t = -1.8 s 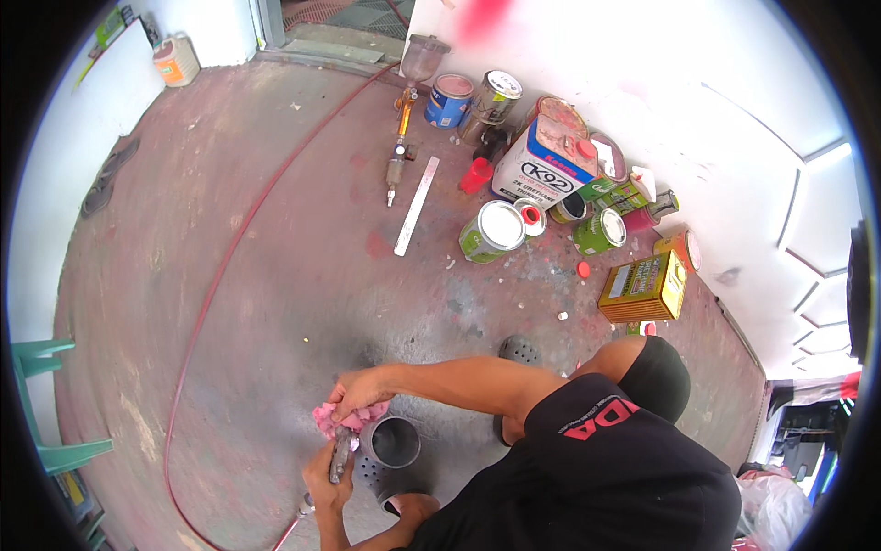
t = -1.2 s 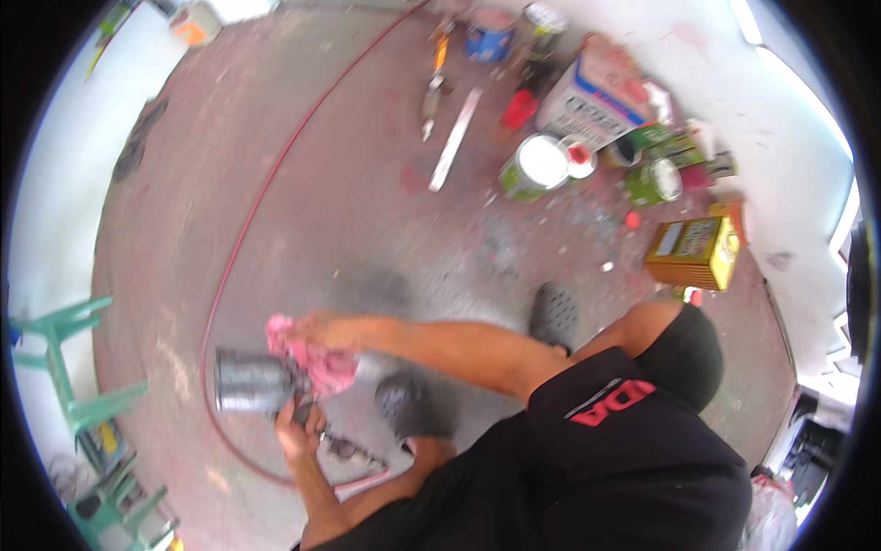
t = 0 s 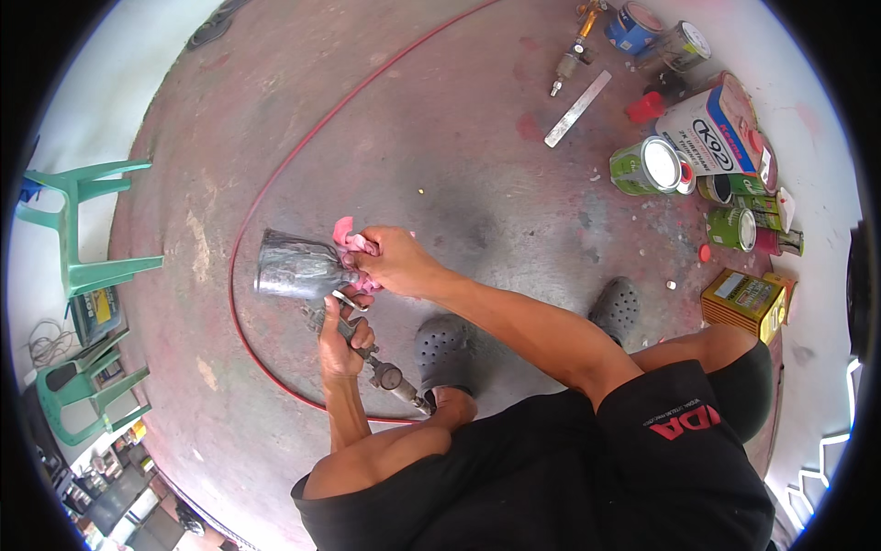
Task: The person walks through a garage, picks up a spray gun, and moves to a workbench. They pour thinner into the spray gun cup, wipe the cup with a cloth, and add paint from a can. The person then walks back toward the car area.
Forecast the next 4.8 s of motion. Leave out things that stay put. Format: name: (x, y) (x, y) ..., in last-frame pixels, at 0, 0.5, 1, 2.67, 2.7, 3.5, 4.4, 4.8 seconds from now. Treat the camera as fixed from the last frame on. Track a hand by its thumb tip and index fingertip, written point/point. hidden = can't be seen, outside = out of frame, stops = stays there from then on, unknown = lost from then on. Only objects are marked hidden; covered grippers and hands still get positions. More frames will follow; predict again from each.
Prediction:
metal spray gun with cup: (317, 275) (322, 289) (328, 283) (317, 341) (311, 340) (278, 355) (307, 350) (268, 361)
pink rag: (352, 251) (357, 241) (371, 238) (460, 239) stops
left hand: (318, 297)/(348, 292) (328, 308)/(356, 301) (330, 305)/(356, 296) (308, 341)/(359, 330) (306, 342)/(358, 328) (278, 365)/(325, 344) (298, 360)/(338, 349) (269, 370)/(310, 346)
right hand: (348, 262)/(355, 263) (340, 250)/(350, 261) (361, 244)/(377, 266) (346, 277)/(369, 295) (346, 280)/(369, 294) (316, 323)/(338, 325) (323, 310)/(350, 329) (337, 325)/(338, 323)

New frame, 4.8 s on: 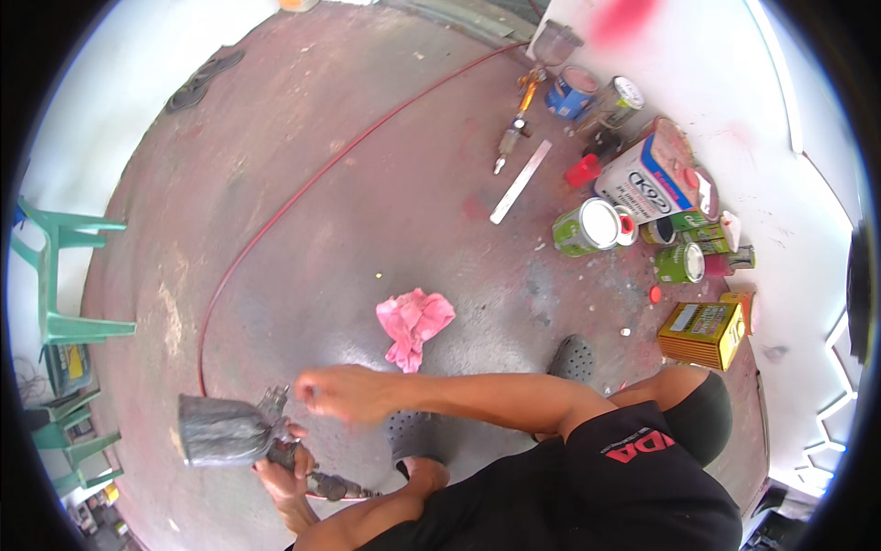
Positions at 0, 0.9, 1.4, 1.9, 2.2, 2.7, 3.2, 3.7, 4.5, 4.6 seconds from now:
metal spray gun with cup: (245, 435) (251, 424) (286, 407) (288, 402) (258, 416) (232, 426) (267, 376) (293, 329) (299, 314) (299, 315)
pink rag: (413, 322) (413, 322) (413, 322) (413, 322) (413, 322) (406, 333) (371, 297) (453, 285) stops
small round metal air cap: hidden hidden hidden hidden (381, 290) (409, 274) stops
left hand: (247, 444)/(284, 422) (247, 436)/(288, 411) (270, 425)/(312, 402) (274, 422)/(318, 400) (256, 429)/(303, 407) (241, 444)/(285, 415) (260, 399)/(305, 386) (294, 353)/(306, 358) (306, 349)/(299, 358) (309, 352)/(297, 358)
right hand: (309, 403)/(309, 401) (283, 395)/(277, 378) (303, 367)/(310, 375) (313, 372)/(310, 370) (387, 293)/(377, 281) (401, 331)/(396, 316) (410, 247)/(367, 271) (448, 256)/(469, 246) (572, 403)/(569, 403) (571, 404)/(568, 402)

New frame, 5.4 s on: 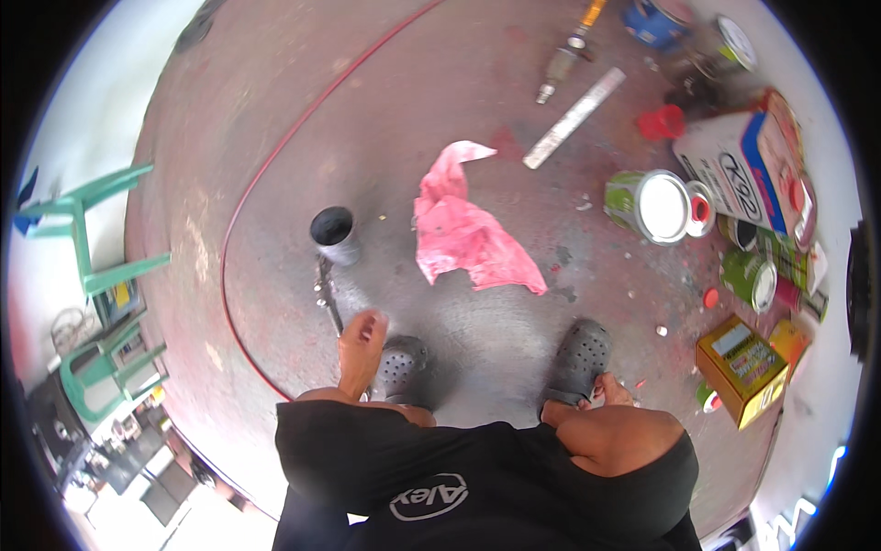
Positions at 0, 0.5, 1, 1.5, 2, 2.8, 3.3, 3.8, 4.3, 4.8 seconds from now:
metal spray gun with cup: (330, 255) (340, 243) (313, 315) (338, 349) (268, 393) (213, 396) (266, 331) (323, 298) (337, 299) (382, 347)
pink rag: (465, 231) (465, 231) (465, 231) (465, 231) (465, 231) (465, 231) (465, 231) (465, 231) (446, 218) (509, 259)
left hand: (381, 322)/(371, 314) (344, 290)/(331, 282) (298, 334)/(286, 326) (314, 353)/(293, 343) (277, 380)/(285, 363) (226, 388)/(265, 372) (260, 346)/(293, 337) (311, 322)/(337, 321) (338, 330)/(339, 331) (357, 352)/(344, 349)
right hand: (581, 409)/(591, 398) (566, 310)/(570, 304) (544, 319)/(547, 315) (535, 306)/(534, 299) (404, 306)/(394, 296) (379, 342)/(372, 332) (436, 327)/(442, 318) (542, 332)/(540, 323) (460, 248)/(447, 220) (519, 246)/(519, 229)

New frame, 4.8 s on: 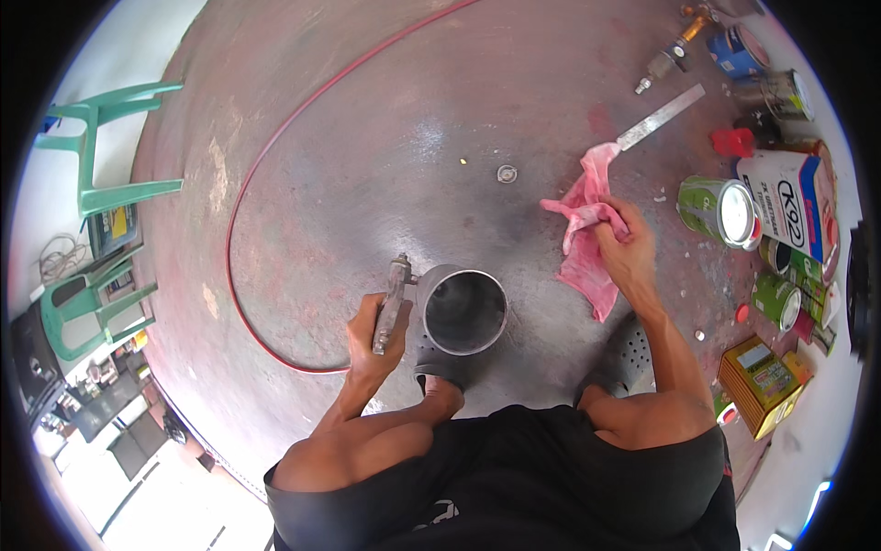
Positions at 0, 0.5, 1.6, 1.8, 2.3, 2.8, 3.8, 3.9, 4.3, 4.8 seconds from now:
metal spray gun with cup: (436, 306) (445, 311) (503, 350) (502, 356) (480, 317) (622, 245) (717, 314) (717, 320) (715, 338) (724, 329)
pink rag: (589, 231) (597, 248) (515, 304) (530, 317) (526, 269) (605, 262) stops
gold rectangular thinner can: (760, 386) (760, 386) (760, 386) (760, 386) (760, 386) (760, 386) (780, 420) (783, 424) (793, 436) (804, 433)
left hand: (405, 308)/(390, 302) (406, 311)/(396, 305) (451, 357)/(470, 315) (456, 355)/(474, 317) (451, 312)/(453, 287) (603, 275)/(591, 245) (703, 322)/(697, 285) (702, 326)/(699, 290) (699, 339)/(703, 304) (710, 334)/(705, 299)
right hand: (601, 221)/(602, 204) (608, 229)/(612, 223) (492, 295)/(481, 294) (492, 299)/(484, 305) (523, 249)/(523, 252) (736, 382)/(733, 402) (725, 433)/(769, 437) (725, 434)/(771, 439) (721, 446)/(770, 445) (724, 440)/(763, 448)

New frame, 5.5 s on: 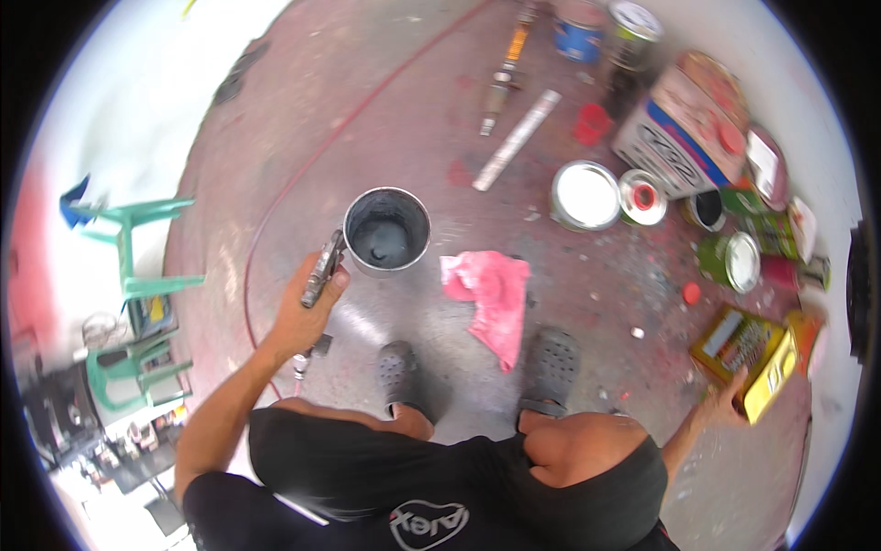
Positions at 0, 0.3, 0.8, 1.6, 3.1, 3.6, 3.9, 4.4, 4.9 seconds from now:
metal spray gun with cup: (365, 242) (330, 294) (347, 312) (347, 319) (350, 331) (364, 341) (362, 343) (363, 333) (359, 343)
pink rag: (493, 293) (493, 293) (493, 293) (493, 293) (493, 293) (499, 299) (499, 293) (501, 269) (493, 281)
small round metal air cap: (396, 246) (396, 246) (396, 246) (396, 246) (441, 313) (435, 319) stops
gold rectangular thinner can: (745, 360) (684, 370) stops
left hand: (347, 278)/(341, 272) (329, 331)/(321, 324) (340, 345)/(335, 339) (338, 347)/(336, 345) (337, 356)/(334, 359) (348, 362)/(346, 363) (344, 360)/(341, 360) (345, 353)/(344, 354) (341, 359)/(338, 361)
right hand: (745, 368)/(759, 383) (677, 359)/(700, 366) (562, 387)/(580, 370) (584, 405)/(600, 390) (456, 316)/(438, 300) (519, 302)/(524, 267) (532, 290)/(533, 280) (546, 278)/(551, 268) (534, 284)/(538, 276)

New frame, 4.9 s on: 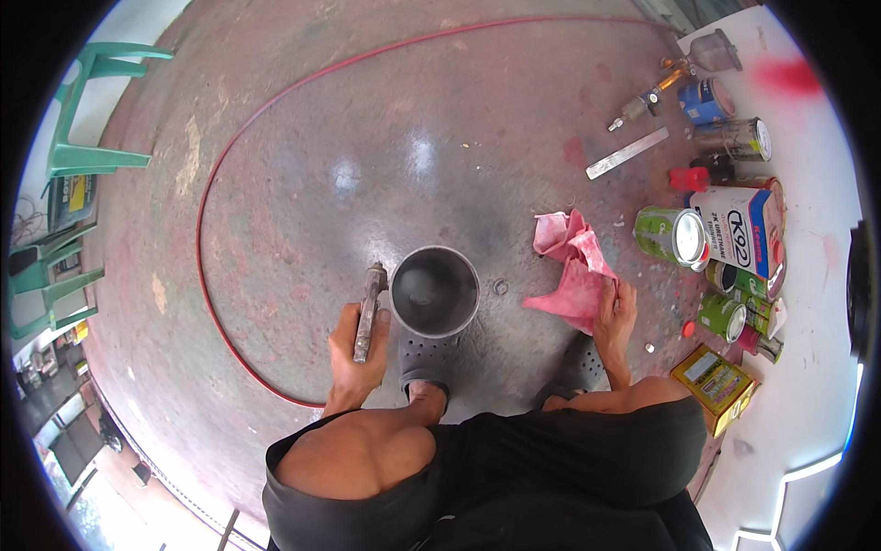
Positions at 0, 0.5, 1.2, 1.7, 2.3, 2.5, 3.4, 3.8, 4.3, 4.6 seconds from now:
metal spray gun with cup: (413, 298) (422, 306) (403, 299) (405, 301) (433, 303) (405, 315) (513, 293) (668, 201) (756, 230) (735, 215)
pink rag: (575, 269) (573, 267) (570, 266) (568, 265) (573, 268) (562, 266) (553, 268) (565, 277) stops
small red cap: (688, 329) (688, 329) (688, 329) (688, 329) (688, 329) (688, 329) (688, 329) (688, 329) (689, 324) (690, 307)
left hand: (382, 316)/(372, 316) (386, 317)/(376, 318) (378, 311)/(367, 312) (380, 314)/(368, 312) (389, 315)/(375, 307) (384, 322)/(372, 311) (491, 301)/(487, 287) (621, 247)/(642, 208) (723, 267)/(735, 235) (703, 257)/(716, 222)
right hand: (608, 285)/(607, 277) (606, 285)/(606, 277) (603, 283)/(603, 278) (602, 285)/(602, 276) (602, 292)/(602, 281) (592, 283)/(589, 278) (555, 284)/(551, 277) (613, 325)/(618, 313) (679, 321)/(689, 322) (685, 305)/(698, 302)

